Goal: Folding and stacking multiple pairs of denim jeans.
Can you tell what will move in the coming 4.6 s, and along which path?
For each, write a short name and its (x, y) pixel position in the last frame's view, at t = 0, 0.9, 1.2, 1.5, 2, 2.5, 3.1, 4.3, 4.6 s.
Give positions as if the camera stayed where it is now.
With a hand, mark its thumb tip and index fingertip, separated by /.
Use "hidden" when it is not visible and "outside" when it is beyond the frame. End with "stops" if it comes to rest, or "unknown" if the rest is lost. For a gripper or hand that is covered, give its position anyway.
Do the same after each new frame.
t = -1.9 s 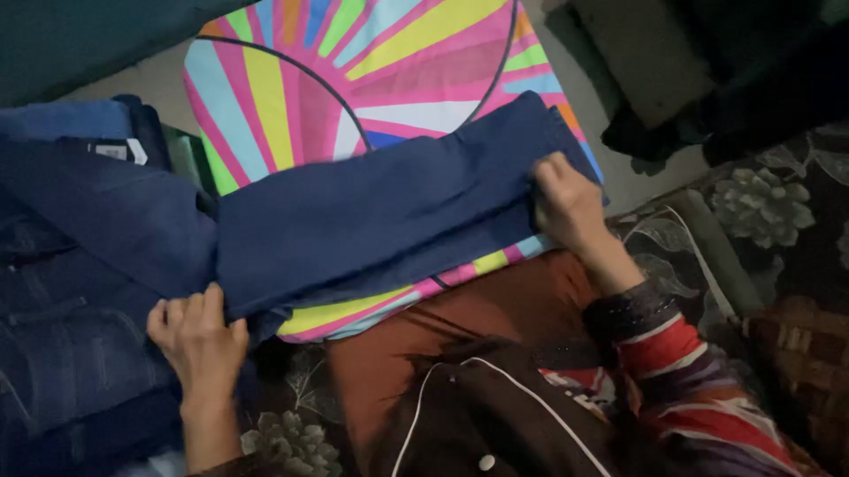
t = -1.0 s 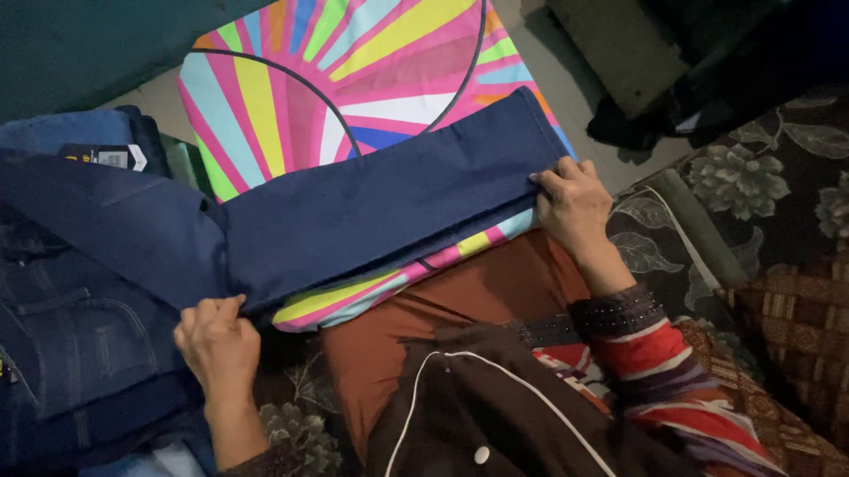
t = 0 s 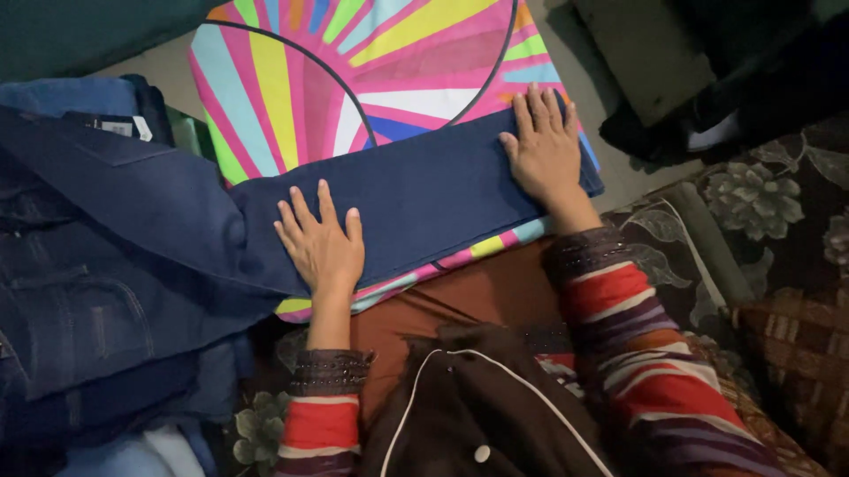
dark blue denim jeans: (259, 236) (267, 232) (264, 237) (256, 236) (256, 217) (262, 229) (299, 226) (319, 194) (323, 190)
left hand: (353, 214)/(320, 184) (369, 274)/(369, 242) (353, 259)/(358, 238) (356, 249)/(339, 222) (253, 212)/(239, 204) (186, 252)/(180, 232) (264, 321)/(262, 285) (297, 259)/(284, 227) (371, 221)/(350, 182)
right hand: (504, 135)/(520, 92) (417, 264)/(409, 226) (396, 247)/(383, 225) (399, 227)/(388, 212) (546, 102)/(528, 75) (582, 71)/(576, 44) (593, 119)/(572, 93) (583, 131)/(580, 99) (435, 174)/(431, 130)

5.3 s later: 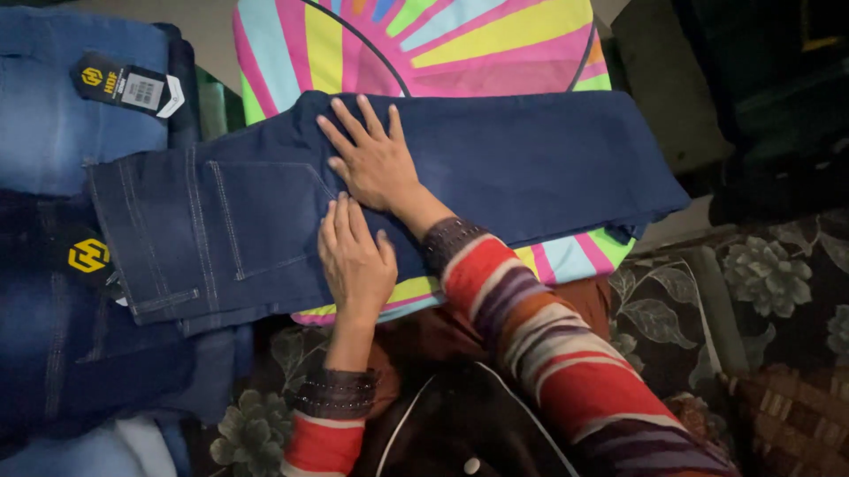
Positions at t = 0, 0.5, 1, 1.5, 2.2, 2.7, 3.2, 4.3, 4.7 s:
dark blue denim jeans: (378, 186) (391, 192) (402, 200) (407, 200) (412, 204) (419, 172) (444, 183) (458, 181) (442, 170)
left hand: (381, 234)/(353, 198) (381, 241)/(359, 211) (389, 254)/(371, 224) (393, 286)/(391, 261) (387, 287)/(367, 259) (290, 248)/(294, 215) (310, 295)/(323, 258) (354, 227)/(337, 203) (289, 270)/(250, 262)
right hand: (327, 160)/(318, 116) (425, 134)/(425, 100) (547, 170)/(571, 135) (543, 173)/(570, 136) (481, 246)/(458, 222) (538, 165)/(517, 147) (567, 241)/(539, 205) (406, 162)/(414, 114) (441, 264)/(428, 221)

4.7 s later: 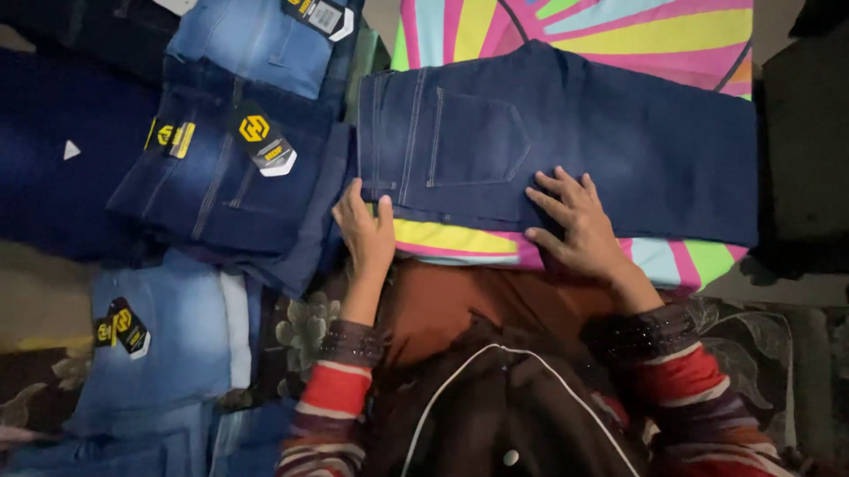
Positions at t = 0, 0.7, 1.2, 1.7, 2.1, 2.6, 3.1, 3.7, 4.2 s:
dark blue denim jeans: (557, 146) (560, 142) (558, 145) (562, 148) (566, 152) (569, 152) (584, 146) (580, 132) (513, 93)
left hand: (386, 199)/(360, 179) (367, 196)/(366, 184) (404, 170)/(396, 138) (435, 155)/(419, 114) (438, 154)/(420, 114) (465, 232)/(464, 180) (453, 206)/(482, 163) (505, 124)/(506, 134) (334, 78)/(348, 90)
right hand: (525, 234)/(526, 190) (546, 205)/(546, 207) (539, 195)/(554, 196) (433, 145)/(429, 102) (479, 108)/(494, 57) (584, 167)/(601, 131) (526, 234)/(544, 176) (679, 227)/(677, 184) (638, 197)/(635, 158)

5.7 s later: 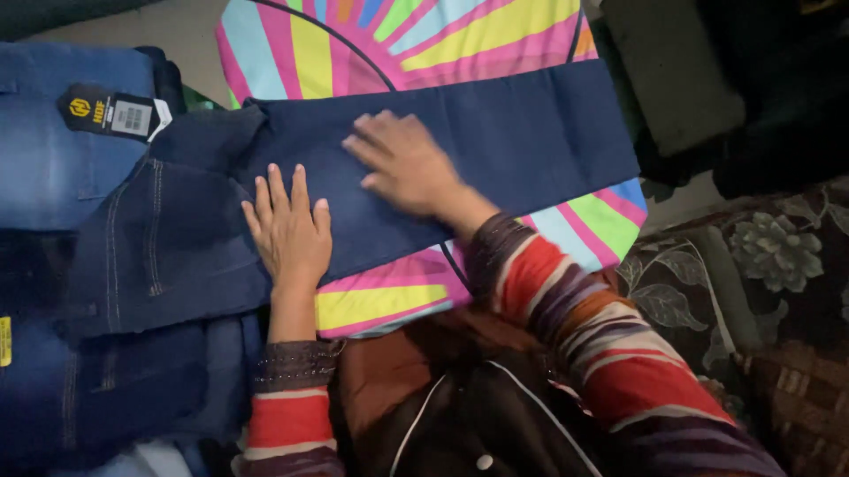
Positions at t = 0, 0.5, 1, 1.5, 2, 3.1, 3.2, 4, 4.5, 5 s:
dark blue denim jeans: (352, 186) (356, 181) (368, 178) (365, 182) (365, 187) (364, 191) (368, 186) (370, 185) (324, 193) (324, 195)
left hand: (323, 202)/(298, 168) (321, 200)/(299, 172) (445, 227)/(451, 192) (448, 180)/(460, 170) (335, 250)/(345, 221) (375, 189)/(360, 158) (373, 196)/(358, 161) (368, 208)/(349, 171) stops
right hand: (359, 184)/(347, 141) (488, 198)/(493, 150) (483, 224)/(485, 172) (514, 202)/(510, 152) (547, 204)/(524, 161) (588, 128)/(618, 95) (609, 118)/(603, 130) (641, 126)/(650, 107) (484, 183)/(479, 157) (483, 183)/(480, 159)

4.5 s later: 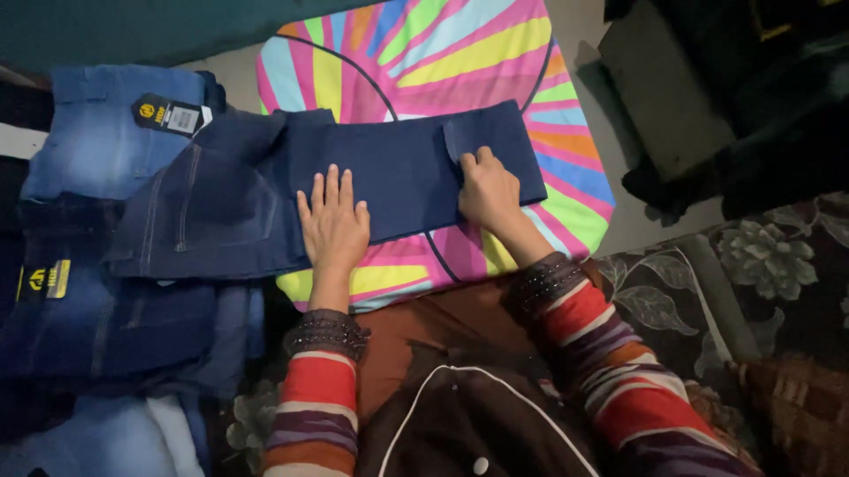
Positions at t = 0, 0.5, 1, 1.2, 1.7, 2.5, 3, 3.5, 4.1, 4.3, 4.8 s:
dark blue denim jeans: (325, 188) (325, 188) (323, 187) (320, 183) (327, 187) (325, 186) (325, 189) (325, 189) (337, 187) (363, 174) (380, 174)
left hand: (362, 206)/(346, 173) (364, 205)/(347, 172) (365, 205)/(349, 171) (364, 204)/(347, 170) (365, 205)/(350, 171) (363, 205)/(346, 171) (364, 209)/(348, 175) (362, 209)/(346, 174) (363, 204)/(347, 176) (380, 202)/(360, 171) (384, 215)/(377, 181)
right hand: (473, 187)/(468, 163) (470, 184)/(466, 161) (470, 155)/(480, 137) (472, 153)/(482, 112) (452, 179)/(460, 139) (462, 146)/(474, 105) (472, 183)/(482, 143) (531, 153)/(547, 147) (515, 160)/(531, 142) (592, 136)/(607, 120) (530, 152)/(560, 116)

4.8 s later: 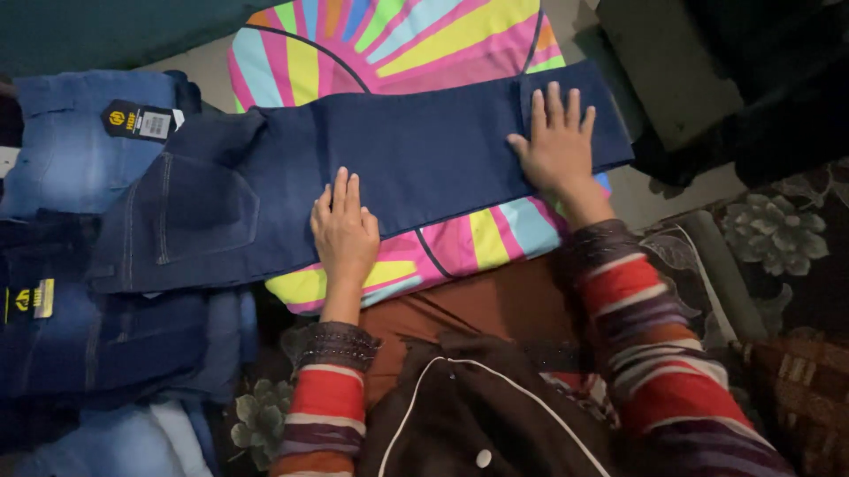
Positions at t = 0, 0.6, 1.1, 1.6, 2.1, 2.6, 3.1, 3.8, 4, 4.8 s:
dark blue denim jeans: (356, 170) (349, 175) (348, 176) (347, 178) (346, 175) (306, 192) (297, 193) (299, 191) (301, 193) (311, 192)
left hand: (363, 212)/(352, 178) (362, 216)/(353, 181) (365, 217)/(355, 182) (363, 216)/(353, 185) (361, 216)/(352, 185) (360, 219)/(350, 186) (357, 220)/(347, 186) (358, 220)/(348, 187) (358, 221)/(347, 188) (340, 220)/(313, 188)
right hand: (512, 135)/(540, 93) (444, 134)/(468, 92) (478, 166)/(473, 130) (587, 109)/(599, 85) (601, 125)/(616, 81) (435, 168)/(423, 134) (433, 201)/(412, 168) (413, 176)/(412, 132) (421, 197)/(417, 159) (494, 154)/(516, 121)

